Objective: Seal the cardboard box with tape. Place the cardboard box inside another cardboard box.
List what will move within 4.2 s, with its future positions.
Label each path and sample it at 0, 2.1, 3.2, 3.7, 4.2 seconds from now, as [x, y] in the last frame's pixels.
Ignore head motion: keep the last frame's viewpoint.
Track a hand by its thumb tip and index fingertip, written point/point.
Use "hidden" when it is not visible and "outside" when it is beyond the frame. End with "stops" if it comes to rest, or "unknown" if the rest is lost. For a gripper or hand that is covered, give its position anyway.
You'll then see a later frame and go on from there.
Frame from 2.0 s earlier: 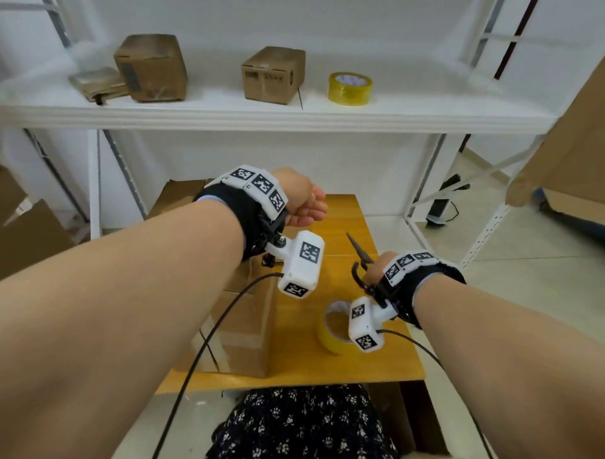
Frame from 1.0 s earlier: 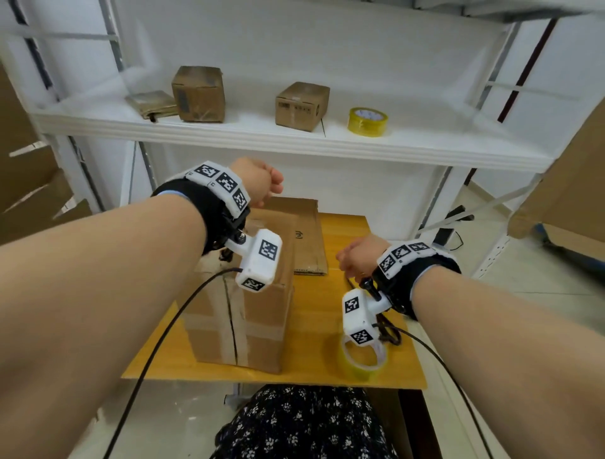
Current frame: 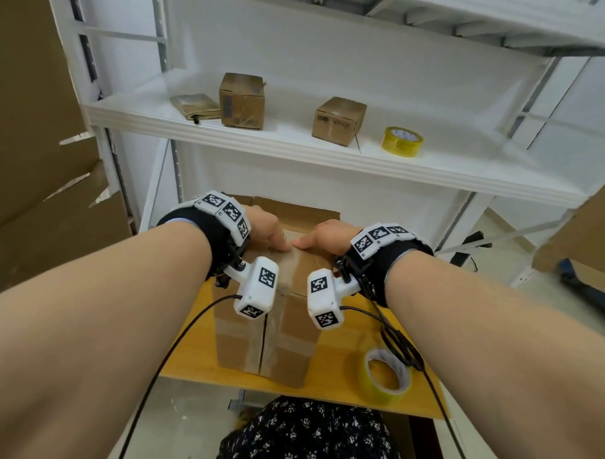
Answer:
taped plain cardboard box: [272, 308] [283, 316] [292, 304] [284, 314] [263, 308]
left hand: [293, 254]/[271, 248] [313, 272]/[262, 214] [250, 256]/[233, 205] [246, 277]/[228, 258] [198, 252]/[189, 236]
right hand: [289, 241]/[311, 240] [320, 243]/[329, 248] [265, 252]/[275, 259] [331, 280]/[331, 278] [328, 287]/[334, 293]

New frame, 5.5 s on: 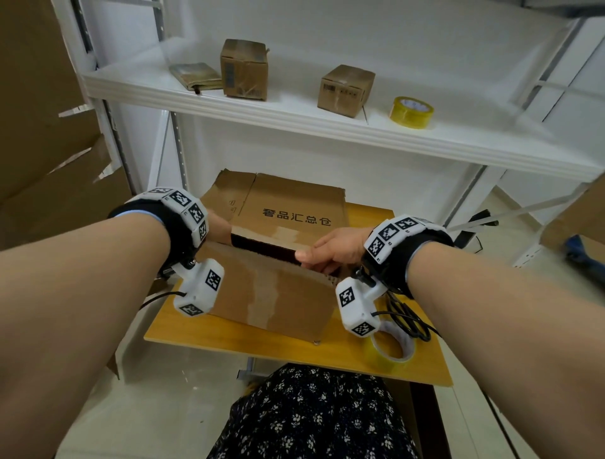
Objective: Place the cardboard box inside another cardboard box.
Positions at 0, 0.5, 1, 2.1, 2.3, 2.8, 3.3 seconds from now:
taped plain cardboard box: [269, 284] [274, 281] [276, 267] [367, 164] [449, 178] [538, 313] [491, 374]
right hand: [293, 257]/[308, 274] [337, 282]/[324, 273] [344, 245]/[341, 212] [455, 172]/[445, 153] [546, 195]/[525, 171] [564, 344]/[571, 344] [542, 416]/[547, 420]

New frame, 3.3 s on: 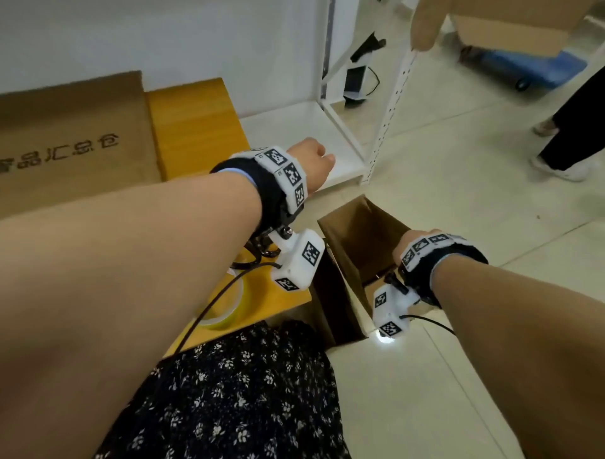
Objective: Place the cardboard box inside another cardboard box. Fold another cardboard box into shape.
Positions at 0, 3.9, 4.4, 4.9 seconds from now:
taped plain cardboard box: [364, 251] hidden hidden [343, 331]
cardboard box with printed Chinese characters: [71, 142] [71, 142] [61, 187] [42, 142]

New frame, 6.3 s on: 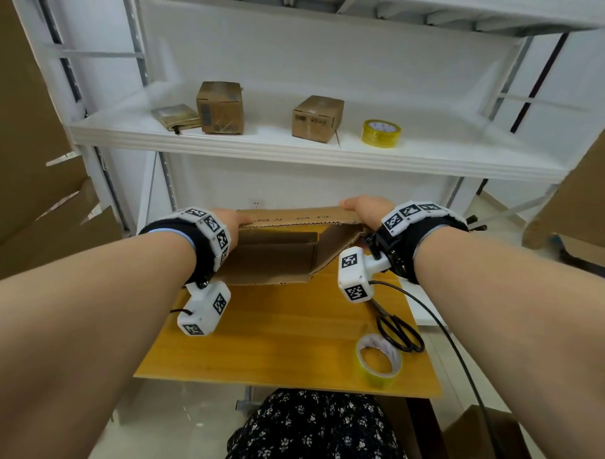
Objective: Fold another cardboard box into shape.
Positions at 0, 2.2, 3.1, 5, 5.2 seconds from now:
cardboard box with printed Chinese characters: [288, 241] [270, 212] [263, 209] [258, 206] [258, 206]
left hand: [222, 238]/[252, 214] [167, 211]/[162, 194] [195, 167]/[188, 154] unknown
right hand: [341, 203]/[351, 214] [347, 197]/[349, 196] [351, 158]/[350, 168] [307, 143]/[324, 169] [307, 132]/[322, 166]

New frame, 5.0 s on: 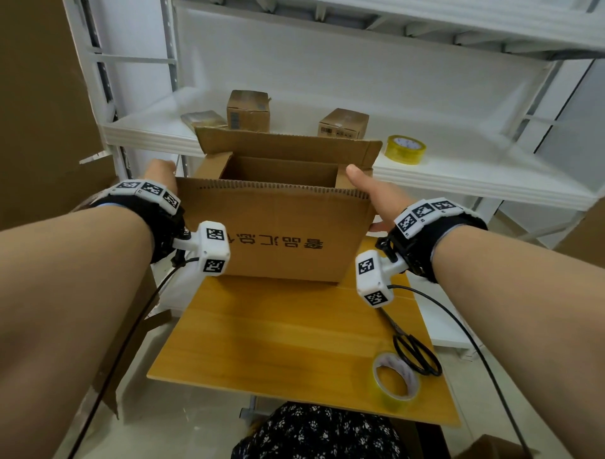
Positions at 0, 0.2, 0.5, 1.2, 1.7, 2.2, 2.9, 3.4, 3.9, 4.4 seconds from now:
cardboard box with printed Chinese characters: [282, 216] [281, 216] [275, 231] [280, 238] [273, 240] [276, 244] [278, 246] [278, 247] [278, 244] [282, 241]
right hand: [344, 159]/[352, 183] [345, 149]/[351, 181] [348, 143]/[362, 188] [358, 191]/[376, 187] [331, 176]/[348, 141] [327, 185]/[346, 187] [295, 231]/[308, 180] [290, 223]/[308, 181] [264, 201]/[282, 172] [280, 214]/[278, 165]

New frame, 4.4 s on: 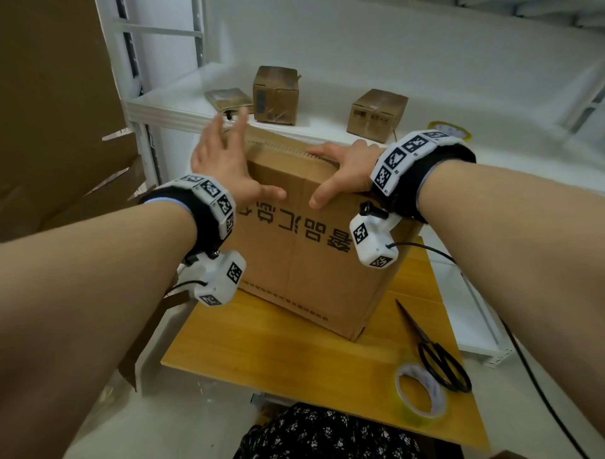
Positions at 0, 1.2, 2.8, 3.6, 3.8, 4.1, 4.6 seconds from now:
cardboard box with printed Chinese characters: [307, 235] [308, 208] [306, 232] [318, 223] [313, 224] [313, 221] [304, 228]
left hand: [284, 194]/[242, 110] [236, 237]/[235, 250] [210, 238]/[229, 253] [216, 234]/[221, 242] [205, 239]/[205, 241] [216, 226]/[220, 233] [208, 243]/[216, 250]
right hand: [307, 206]/[307, 150] [359, 191]/[368, 142] [356, 242]/[338, 156] [374, 245]/[363, 164] [376, 252]/[371, 172] [382, 252]/[377, 173] [374, 252]/[364, 169]

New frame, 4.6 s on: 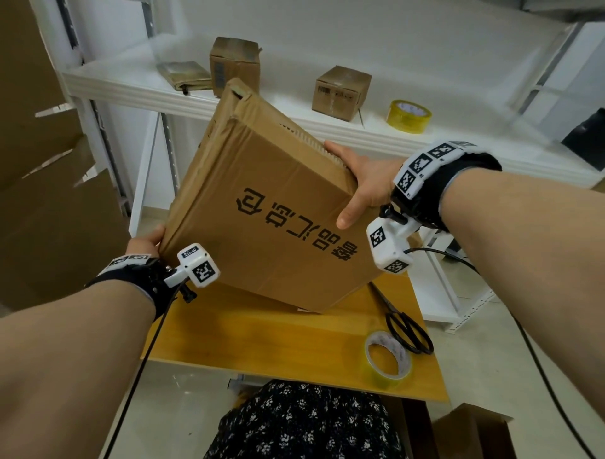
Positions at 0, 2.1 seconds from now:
cardboard box with printed Chinese characters: [269, 206] [268, 237]
left hand: [167, 227]/[178, 235] [177, 214]/[181, 236]
right hand: [340, 226]/[328, 144] [300, 240]/[283, 169]

